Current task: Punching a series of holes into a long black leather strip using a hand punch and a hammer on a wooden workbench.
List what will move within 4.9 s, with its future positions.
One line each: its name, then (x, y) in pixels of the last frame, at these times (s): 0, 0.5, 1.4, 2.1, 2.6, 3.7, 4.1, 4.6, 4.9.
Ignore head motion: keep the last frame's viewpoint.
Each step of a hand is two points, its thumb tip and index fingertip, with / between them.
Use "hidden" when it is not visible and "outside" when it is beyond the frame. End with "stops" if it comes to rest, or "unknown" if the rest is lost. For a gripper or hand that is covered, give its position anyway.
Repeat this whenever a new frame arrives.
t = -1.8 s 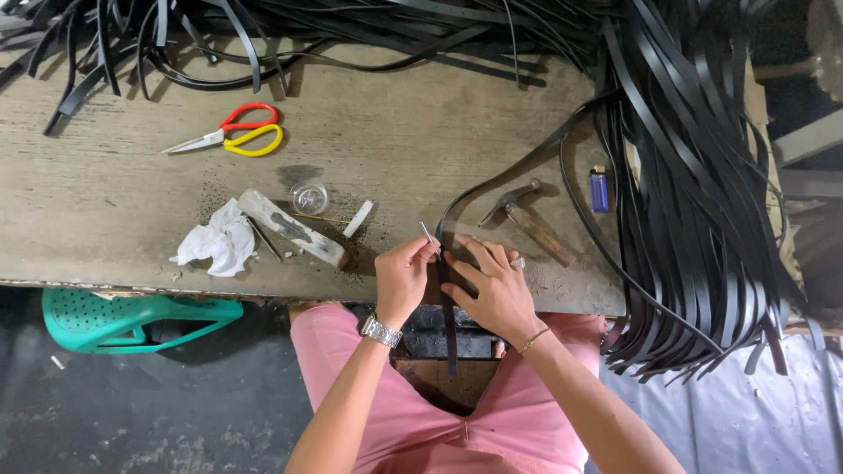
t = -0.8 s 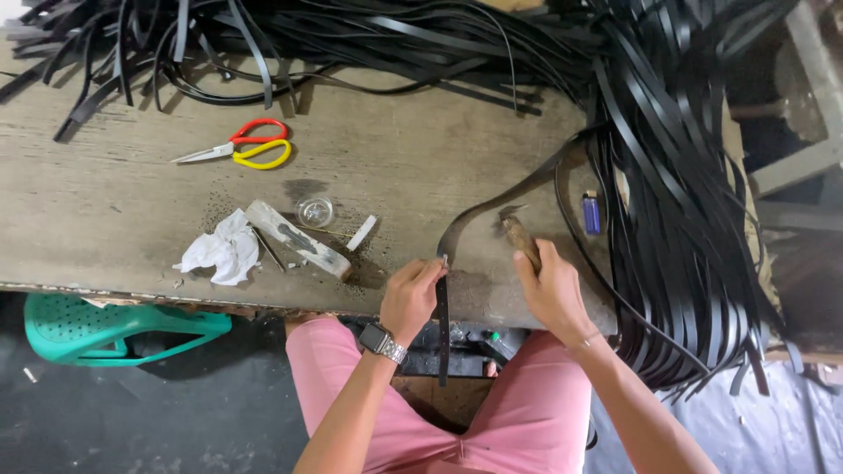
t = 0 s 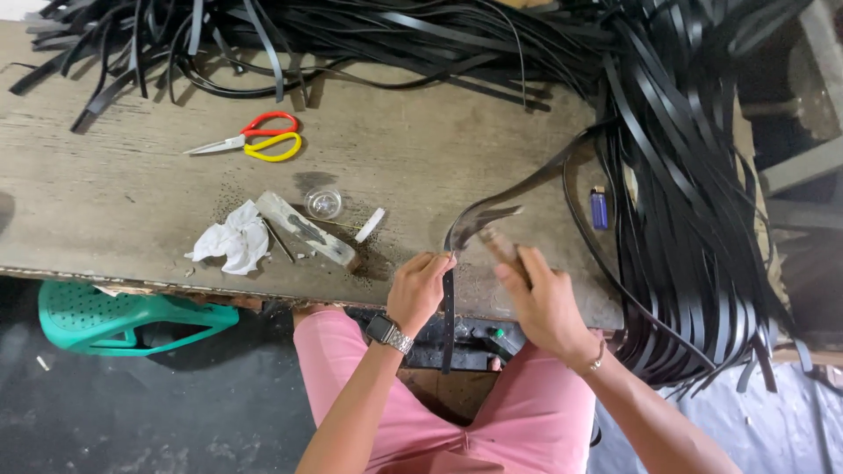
wooden-handled hammer: (501, 249) (519, 239) stops
thin metal hand punch: (450, 257) (451, 255) (435, 248) (440, 246) (408, 258) (456, 345) (462, 340) (431, 312) (426, 264)
long black leather strip: (514, 190) (514, 190) (518, 185) (517, 187) (514, 192) (476, 191) (483, 187) (490, 183) (491, 183)
left hand: (447, 261)/(452, 265) (449, 262)/(452, 263) (440, 253)/(445, 257) (446, 252)/(451, 255) (411, 261)/(424, 268) (457, 342)/(464, 358) (465, 345)/(469, 357) (439, 320)/(441, 316) (429, 266)/(437, 263)
right hand: (497, 272)/(509, 272) (474, 266)/(479, 240) (447, 300)/(457, 263) (453, 299)/(469, 260) (455, 293)/(457, 290) (453, 252)/(452, 245) (453, 289)/(439, 268) (448, 301)/(448, 264) (446, 301)/(443, 269)

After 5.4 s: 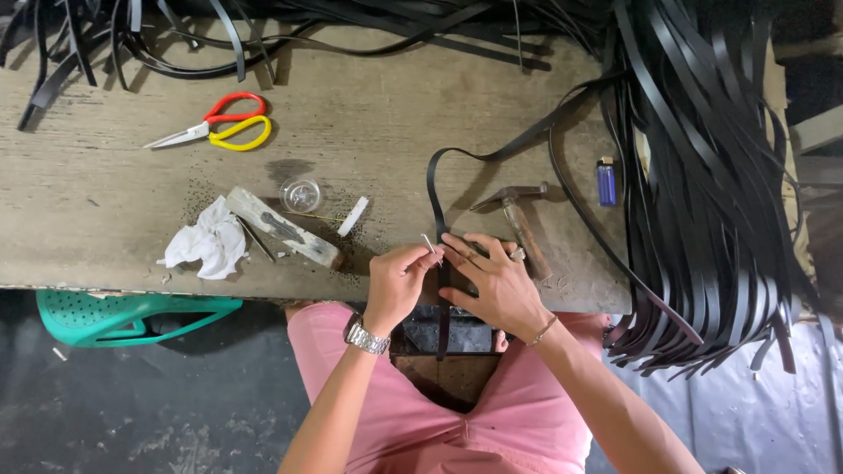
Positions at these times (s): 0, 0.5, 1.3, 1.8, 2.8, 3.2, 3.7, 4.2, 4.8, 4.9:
wooden-handled hammer: (519, 225) (519, 225) (519, 225) (505, 236) (527, 236) stops
right hand: (441, 289)/(441, 247) (440, 287)/(443, 249) (470, 269)/(469, 249) (500, 261)/(517, 268) (533, 252)/(546, 232) (443, 279)/(448, 252) (440, 293)/(449, 263) (442, 291)/(448, 261) (504, 252)/(519, 221) (525, 249)/(544, 230)

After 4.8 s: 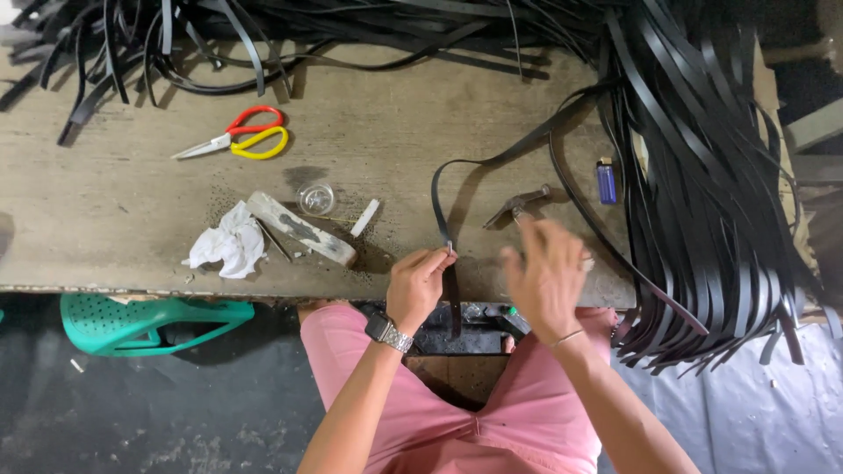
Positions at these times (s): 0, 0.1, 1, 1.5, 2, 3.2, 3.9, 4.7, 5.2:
wooden-handled hammer: (527, 221) (530, 229) (483, 251) (531, 225) (533, 225) (533, 225) (484, 246) (518, 221) (524, 228)
thin metal hand punch: (449, 248) (450, 248) (448, 257) (448, 253) (424, 231) (440, 236) (444, 247) (443, 247) (404, 231)
left hand: (448, 257)/(455, 257) (450, 256)/(455, 255) (451, 256)/(455, 256) (452, 256)/(456, 257) (428, 233)/(436, 235) (444, 244)/(448, 244) (445, 250)/(449, 251) (443, 252)/(449, 253) (412, 234)/(423, 240)
right hand: (509, 250)/(523, 219) (530, 247)/(547, 228) (493, 276)/(500, 275) (533, 249)/(529, 226) (450, 280)/(459, 256) (457, 279)/(458, 247) (482, 270)/(499, 262) (519, 237)/(529, 222) (447, 283)/(450, 244)

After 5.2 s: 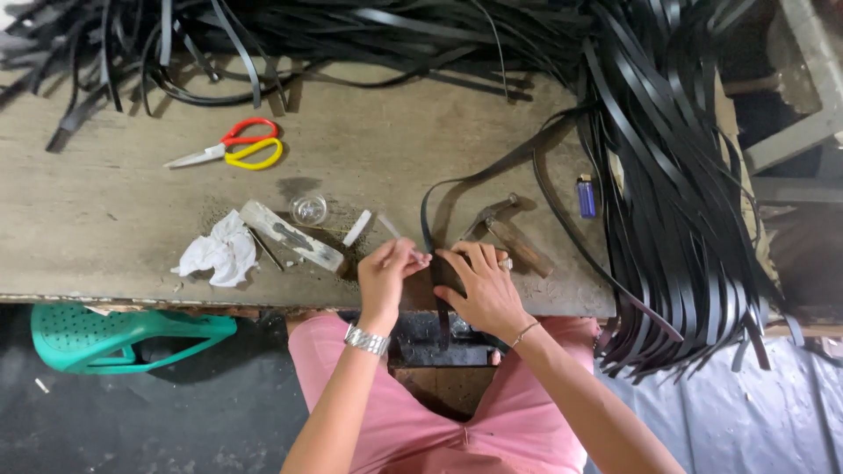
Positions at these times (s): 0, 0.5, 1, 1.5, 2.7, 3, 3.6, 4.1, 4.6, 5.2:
thin metal hand punch: (399, 238) (443, 333) (409, 321) (437, 315) (437, 257) (437, 244) stops
long black leather strip: (478, 176) (470, 181) (464, 186) (477, 184) (550, 186) (597, 284) (551, 175) outside outside hidden
long black leather strip: (562, 226) (562, 226) (562, 226) (562, 226) (562, 226) (562, 226) (562, 226) (562, 226) (563, 216) (569, 201)
left hand: (405, 243)/(415, 249) (446, 336)/(453, 336) (414, 323)/(427, 321) (442, 324)/(451, 331) (516, 268)/(512, 258) (518, 266)/(514, 257) (363, 101)/(370, 100) outside (553, 276)/(564, 278) (527, 335)/(524, 349)
right hand: (437, 292)/(441, 255) (432, 293)/(443, 255) (431, 298)/(439, 253) (475, 304)/(446, 294) (574, 271)/(571, 299) (715, 318)/(689, 332) (781, 274)/(764, 301) outside (576, 285)/(589, 267) (542, 284)/(531, 278)

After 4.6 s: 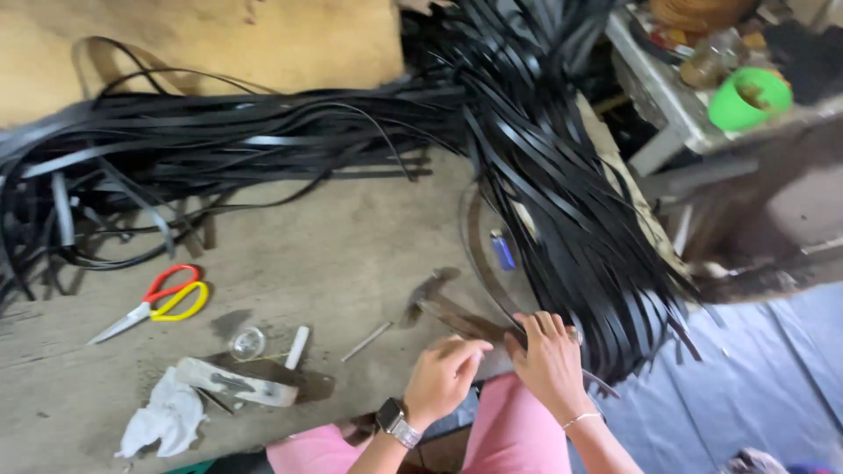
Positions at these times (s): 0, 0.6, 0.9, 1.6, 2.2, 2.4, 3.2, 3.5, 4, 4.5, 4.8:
thin metal hand punch: (367, 341) (367, 341) (367, 341) (367, 341) (411, 354) (416, 350) (392, 414) (332, 430) (347, 386) (351, 377) (353, 375)
long black leather strip: (481, 276) (471, 283) (402, 283) (354, 279) (366, 260) (349, 265) stops
left hand: (477, 352)/(488, 349) (474, 409)/(478, 420) (416, 414)/(425, 423) (386, 406)/(405, 415) (409, 404)/(408, 418) (393, 413)/(396, 426) (369, 404)/(374, 403) (350, 399)/(361, 398) (353, 364)/(358, 353) (358, 361)/(361, 351) (362, 359)/(365, 350)
right hand: (510, 338)/(516, 318) (470, 361)/(461, 357) (393, 274)/(402, 293) (417, 358)/(411, 360) (440, 344)/(449, 348) (446, 347)/(454, 349) (394, 391)/(384, 375) (400, 397)/(387, 357) (391, 394)/(384, 354) (394, 403)/(383, 352) (395, 395)/(385, 345)

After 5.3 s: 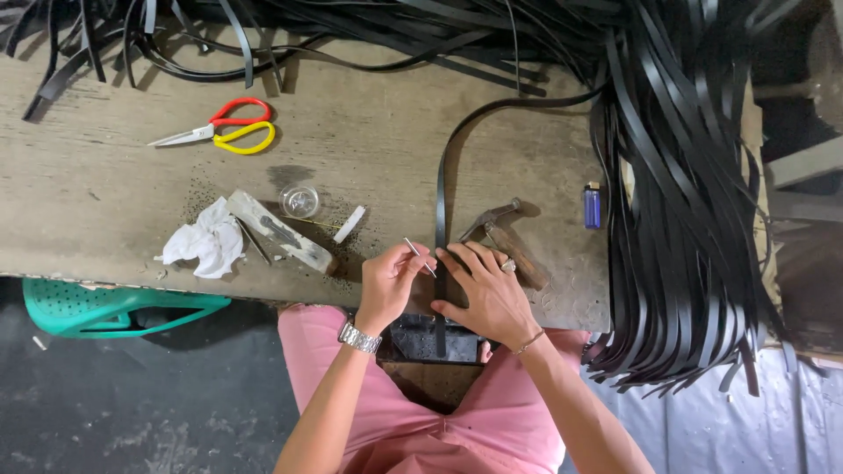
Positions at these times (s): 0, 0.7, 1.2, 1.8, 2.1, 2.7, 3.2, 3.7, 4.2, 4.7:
left hand: (422, 253)/(428, 251) (433, 260)/(437, 257) (433, 259)/(437, 255) (433, 260)/(439, 255) (433, 261)/(439, 255) (433, 261)/(441, 256) (434, 262)/(442, 256) (435, 263)/(444, 258) (430, 258)/(439, 255) (440, 264)/(446, 260)

